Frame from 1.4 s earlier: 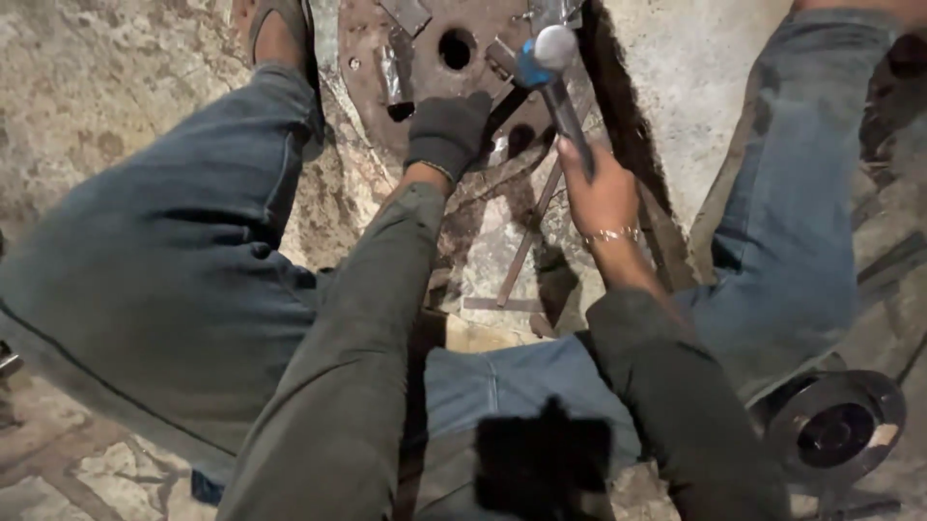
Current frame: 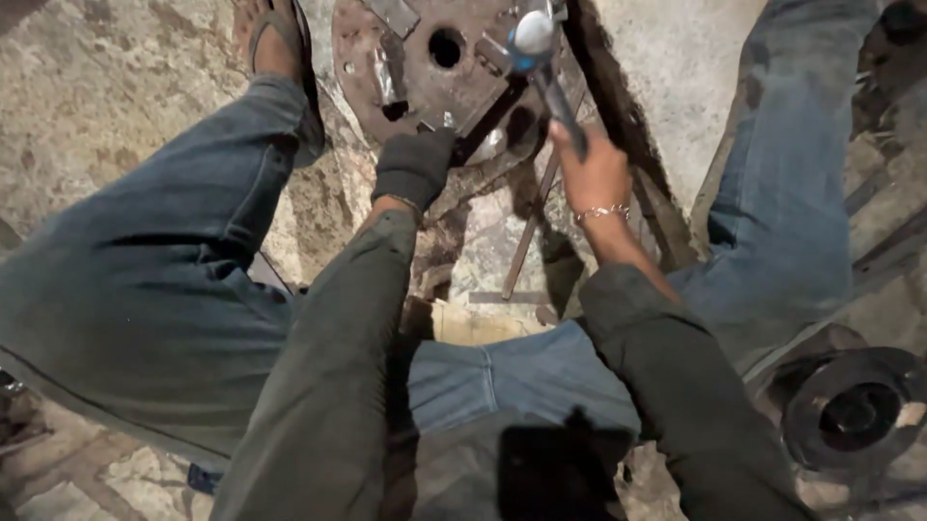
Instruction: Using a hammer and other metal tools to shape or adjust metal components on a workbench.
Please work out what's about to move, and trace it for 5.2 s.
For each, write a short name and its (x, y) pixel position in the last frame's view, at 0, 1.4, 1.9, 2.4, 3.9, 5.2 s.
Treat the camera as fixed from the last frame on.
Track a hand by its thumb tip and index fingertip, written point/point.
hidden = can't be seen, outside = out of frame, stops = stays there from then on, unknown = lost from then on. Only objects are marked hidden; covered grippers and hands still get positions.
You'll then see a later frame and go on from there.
blue-headed hammer: (545, 75) (695, 82) (695, 82) (691, 84) (520, 102) (530, 92)
flat steel bar with holes: (490, 98) (513, 113) (508, 90) (494, 79) (473, 116) (489, 94)
left hand: (441, 149)/(443, 147) (504, 143)/(503, 76) (477, 141)/(463, 129) (463, 140)/(445, 133) (444, 145)/(442, 147) (475, 142)/(461, 124)
right hand: (554, 124)/(574, 139) (555, 182)/(554, 131) (665, 102)/(703, 79) (665, 136)/(691, 136) (535, 149)/(560, 152) (542, 146)/(564, 155)

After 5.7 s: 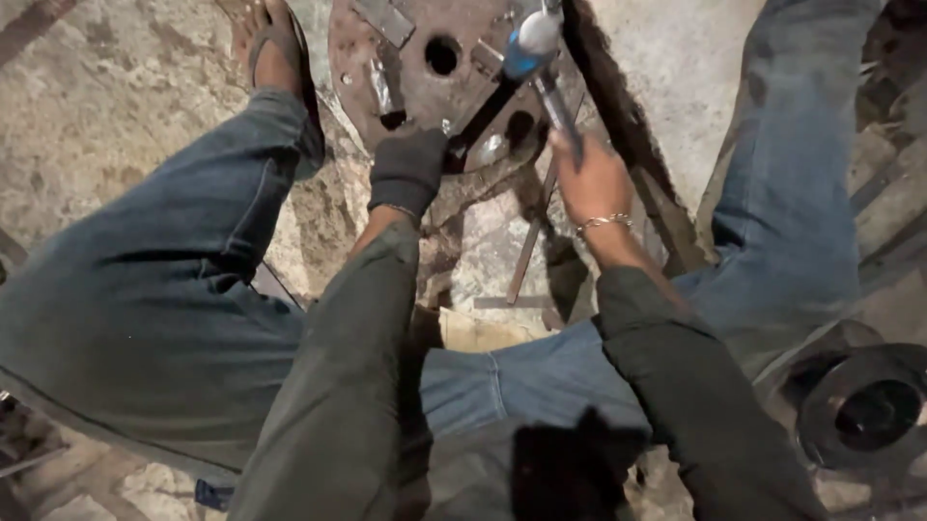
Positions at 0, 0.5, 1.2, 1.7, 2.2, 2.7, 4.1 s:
blue-headed hammer: (545, 75) (540, 68) (541, 89) (533, 92) (528, 103) (518, 103) (674, 85)
flat steel bar with holes: (482, 95) (477, 87) (482, 95) (484, 114) (483, 127) (473, 120) (498, 85)
left hand: (438, 143)/(434, 146) (428, 145)/(428, 147) (472, 129)/(460, 115) (467, 166)/(455, 152) (433, 165)/(434, 153) (436, 157)/(434, 158) (457, 152)/(446, 149)
right hand: (556, 135)/(582, 134) (547, 127)/(569, 143) (541, 144)/(563, 142) (543, 146)/(570, 150) (546, 149)/(570, 160) (533, 160)/(556, 168) (657, 129)/(681, 139)

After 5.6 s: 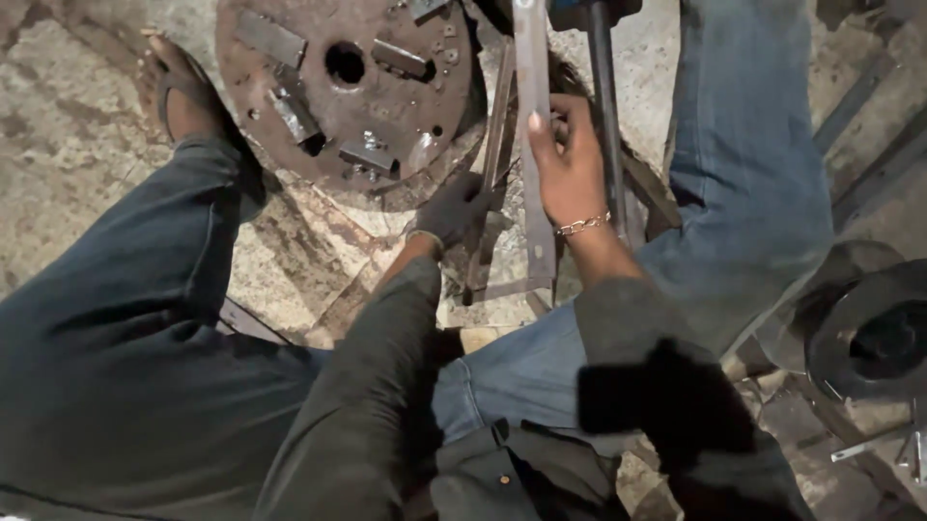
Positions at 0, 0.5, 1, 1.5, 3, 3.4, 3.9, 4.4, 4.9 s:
flat steel bar with holes: (536, 123) (540, 97) stops
thin rusty metal strip: (492, 156) (492, 121) (514, 124) stops
left hand: (494, 197)/(481, 195) (506, 100)/(509, 79) (512, 82)/(512, 64) (515, 77)/(519, 66) (505, 71)/(502, 45) (505, 66)/(512, 52) (508, 69)/(511, 50) (503, 76)/(499, 46) (504, 72)/(500, 44)
right hand: (533, 121)/(545, 107) (538, 101)/(547, 91) (536, 98)/(545, 87) (540, 93)/(546, 80) (540, 86)/(535, 68) stops

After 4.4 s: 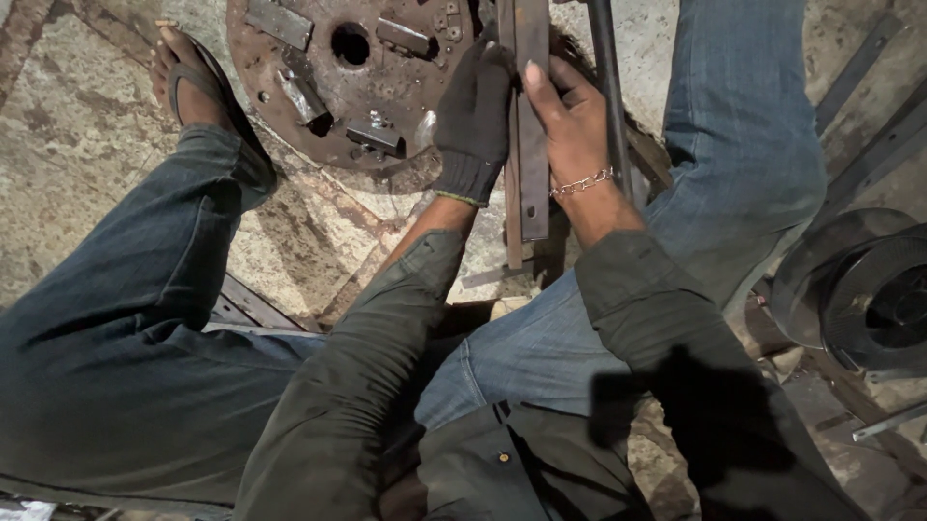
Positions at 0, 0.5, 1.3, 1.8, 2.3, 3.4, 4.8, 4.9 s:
left hand: (493, 65)/(490, 34) (494, 60)/(491, 31) (497, 62)/(497, 40) (499, 60)/(494, 33) (503, 71)/(502, 48) stops

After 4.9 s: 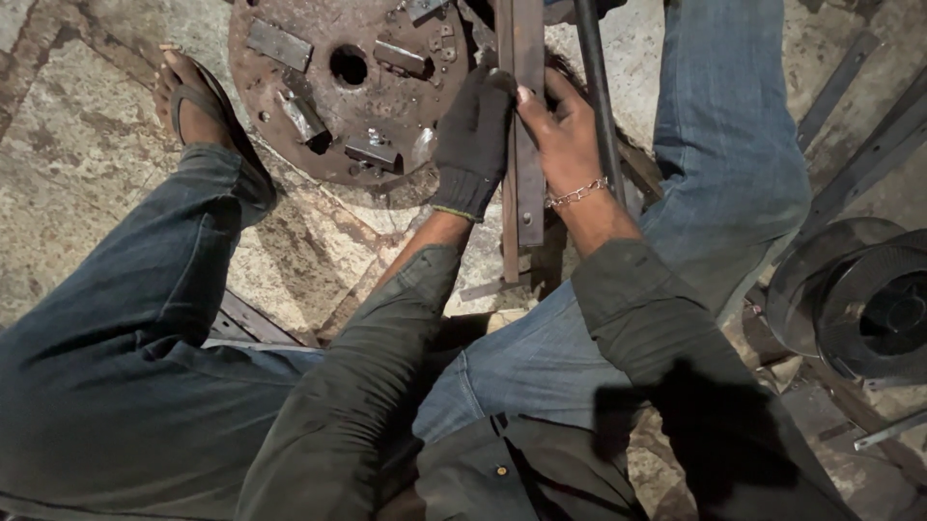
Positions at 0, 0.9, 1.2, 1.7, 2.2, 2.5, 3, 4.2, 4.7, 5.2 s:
flat steel bar with holes: (529, 87) (533, 95) (525, 94) (527, 95) (529, 94) (527, 93) (527, 93) (524, 99) (531, 103) (533, 105)
right hand: (519, 97)/(528, 72) (527, 92)/(538, 53) (515, 96)/(534, 46) (517, 92)/(535, 41) (520, 94)/(520, 76) (518, 93)/(518, 86) (518, 94)/(520, 90) (518, 95)/(518, 98) (540, 85)/(535, 111) (539, 82)/(534, 114)

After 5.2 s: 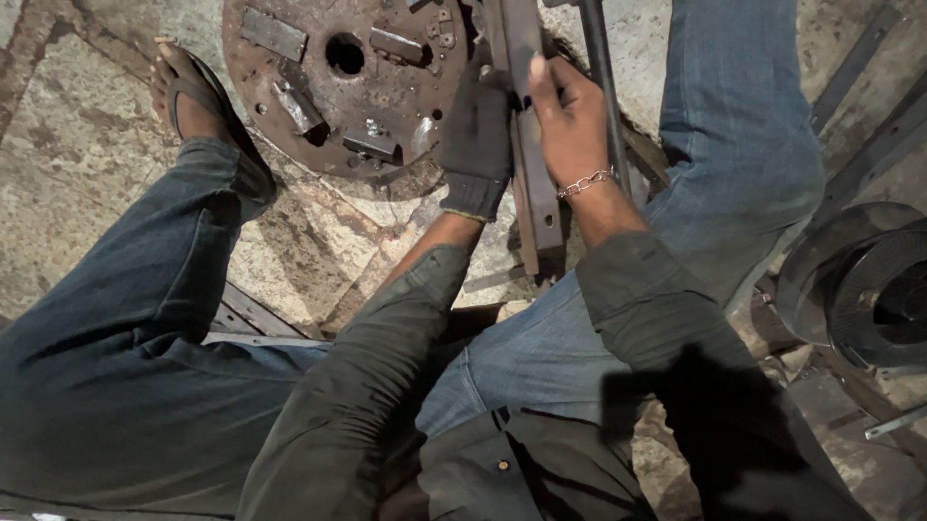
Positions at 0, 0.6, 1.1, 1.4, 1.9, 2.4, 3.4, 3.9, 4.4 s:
blue-headed hammer: (597, 43) (597, 43) (597, 43) (597, 43) (597, 43) (543, 27) (407, 47) (440, 10) (398, 70)
flat steel bar with holes: (530, 90) (545, 96) (540, 103) (515, 89) (370, 82) (382, 74) (377, 75) (384, 82) (380, 93)
thin rusty metal strip: (513, 123) (499, 146) (497, 204) stops
left hand: (489, 86)/(479, 45) (502, 166)/(487, 152) (463, 142)/(444, 115) (476, 155)/(469, 147) (370, 136)/(348, 126) (389, 114)/(369, 111) (390, 140)/(370, 125) (364, 138)/(366, 139) (394, 141)/(372, 124)
right hand: (536, 65)/(532, 99) (546, 74)/(553, 98) (537, 81)/(548, 91) (515, 77)/(527, 78) (551, 53)/(593, 13) (539, 67)/(564, 69) (416, 98)/(453, 76) (447, 60)/(474, 62) (417, 107)/(453, 106)

